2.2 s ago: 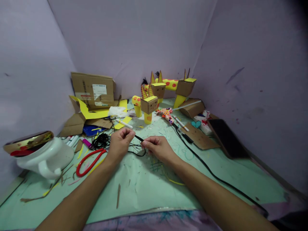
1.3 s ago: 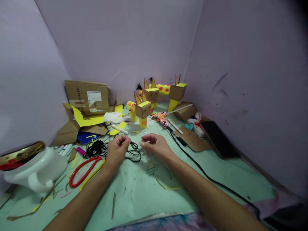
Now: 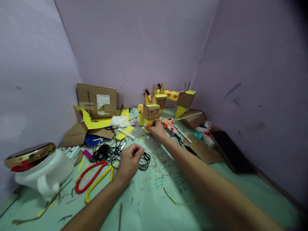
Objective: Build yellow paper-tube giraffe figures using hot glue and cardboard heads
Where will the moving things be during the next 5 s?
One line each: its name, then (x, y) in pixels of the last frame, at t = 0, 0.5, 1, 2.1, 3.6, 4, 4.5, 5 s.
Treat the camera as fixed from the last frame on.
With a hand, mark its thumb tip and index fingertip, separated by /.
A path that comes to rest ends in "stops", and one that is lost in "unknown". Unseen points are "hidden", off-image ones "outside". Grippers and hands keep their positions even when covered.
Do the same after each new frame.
small yellow giraffe figure with striped ears: (151, 115) (147, 120) stops
looped black yarn bundle: (145, 156) (145, 157) (144, 155) (153, 162) (161, 149) (161, 149) (154, 159) (153, 164)
left hand: (144, 149)/(142, 154) (144, 149)/(142, 154) (143, 148)/(140, 153) (151, 153)/(150, 156) (150, 157)/(152, 159) (144, 156)/(145, 157) (145, 157)/(147, 160) (148, 156)/(149, 160)
right hand: (146, 128)/(147, 124) (142, 132)/(146, 127) (149, 137)/(151, 126) (149, 156)/(148, 162) (160, 142)/(161, 145) (159, 142)/(160, 145) (151, 153)/(152, 155) (150, 159)/(150, 159)

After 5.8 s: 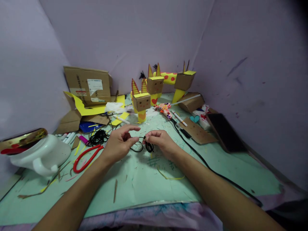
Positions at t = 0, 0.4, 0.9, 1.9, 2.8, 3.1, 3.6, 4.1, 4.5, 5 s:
looped black yarn bundle: (149, 146) (147, 148) (145, 148) (146, 150) (147, 149) (143, 148) (137, 135) (138, 134) (143, 136) (135, 133)
left hand: (138, 138)/(140, 131) (140, 139)/(141, 143) (140, 140)/(142, 142) (139, 141)/(143, 146) (139, 141)/(147, 141) (136, 141)/(139, 143) (130, 132)/(133, 134) (129, 131)/(131, 133) (132, 133)/(134, 136) (126, 129)/(129, 131)
right hand: (145, 140)/(145, 142) (143, 143)/(143, 144) (142, 143)/(143, 143) (142, 146)/(142, 146) (143, 144)/(143, 145) (140, 143)/(142, 145) (138, 140)/(143, 150) (141, 141)/(143, 142) (144, 137)/(151, 138) (156, 123)/(154, 123)

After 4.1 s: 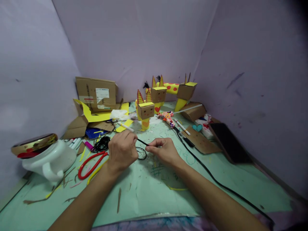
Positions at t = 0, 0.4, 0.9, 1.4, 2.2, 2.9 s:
looped black yarn bundle: (142, 142) (148, 143) (140, 140) (143, 143) (148, 151) (149, 154)
left hand: (134, 138)/(136, 141) (138, 141)/(139, 143) (132, 137)/(134, 139) (135, 139)/(138, 141) (140, 145)/(145, 148) (142, 146)/(146, 150)
right hand: (145, 148)/(147, 150) (149, 144)/(155, 146) (161, 131)/(158, 131) (146, 147)/(148, 152) (144, 146)/(142, 145) (145, 147)/(146, 148)

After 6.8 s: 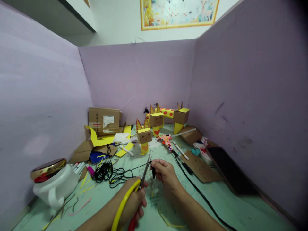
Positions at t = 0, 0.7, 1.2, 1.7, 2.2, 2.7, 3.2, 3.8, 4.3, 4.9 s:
looped black yarn bundle: (154, 171) (153, 169) (153, 170) (153, 169) (153, 169) (154, 168) (153, 171) (151, 184) stops
scissors with red and yellow handles: (138, 187) (142, 179) (142, 181) (142, 182) (142, 183) (116, 182) (107, 170) (102, 177) stops
left hand: (148, 187)/(145, 184) (150, 183)/(149, 179) (150, 185)/(149, 179) (150, 186)/(148, 181) (150, 185)/(148, 182) (127, 186)/(120, 188) (112, 171)/(111, 170) (147, 173)/(147, 168) (149, 176)/(149, 171) (149, 175)/(148, 175)
right hand: (151, 163)/(151, 168) (152, 161)/(151, 165) (152, 160)/(151, 165) (152, 161)/(151, 165) (152, 161)/(151, 165) (154, 160)/(153, 164) (151, 163)/(151, 166) (146, 176)/(146, 180) stops

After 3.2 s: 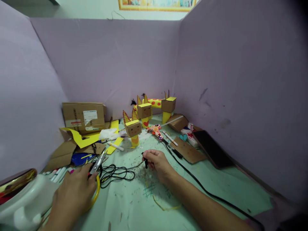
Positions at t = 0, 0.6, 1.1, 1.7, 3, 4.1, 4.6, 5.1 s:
looped black yarn bundle: (146, 162) (144, 176) (145, 174) (147, 176) (145, 174) (144, 175) (144, 169) (144, 174)
scissors with red and yellow handles: (95, 171) (89, 180) stops
left hand: (100, 171)/(99, 170) (140, 166)/(139, 161) (142, 169)/(141, 164) (142, 168)/(141, 167) (142, 163)/(139, 169) (143, 163)/(140, 169) (132, 159)/(133, 158) (139, 165)/(139, 157)
right hand: (143, 155)/(144, 158) (139, 169)/(140, 173) (141, 168)/(142, 171) (141, 170)/(141, 173) (140, 169)/(142, 171) (140, 169)/(141, 172) (141, 164)/(141, 165) (140, 168)/(142, 171)

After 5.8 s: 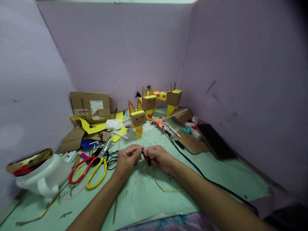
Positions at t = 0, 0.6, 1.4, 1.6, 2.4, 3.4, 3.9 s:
looped black yarn bundle: (148, 160) (147, 162) (144, 159) (144, 159) (144, 157) (138, 142) (142, 143)
left hand: (144, 149)/(145, 151) (145, 149)/(136, 162) (143, 148)/(137, 161) (144, 149)/(136, 160) (143, 150)/(137, 159) (135, 142)/(131, 147) (140, 145)/(137, 150)
right hand: (145, 154)/(147, 157) (145, 157)/(145, 160) (144, 158)/(143, 159) (143, 158)/(143, 160) (143, 155)/(143, 157) (157, 135)/(154, 136) (146, 142)/(144, 143)

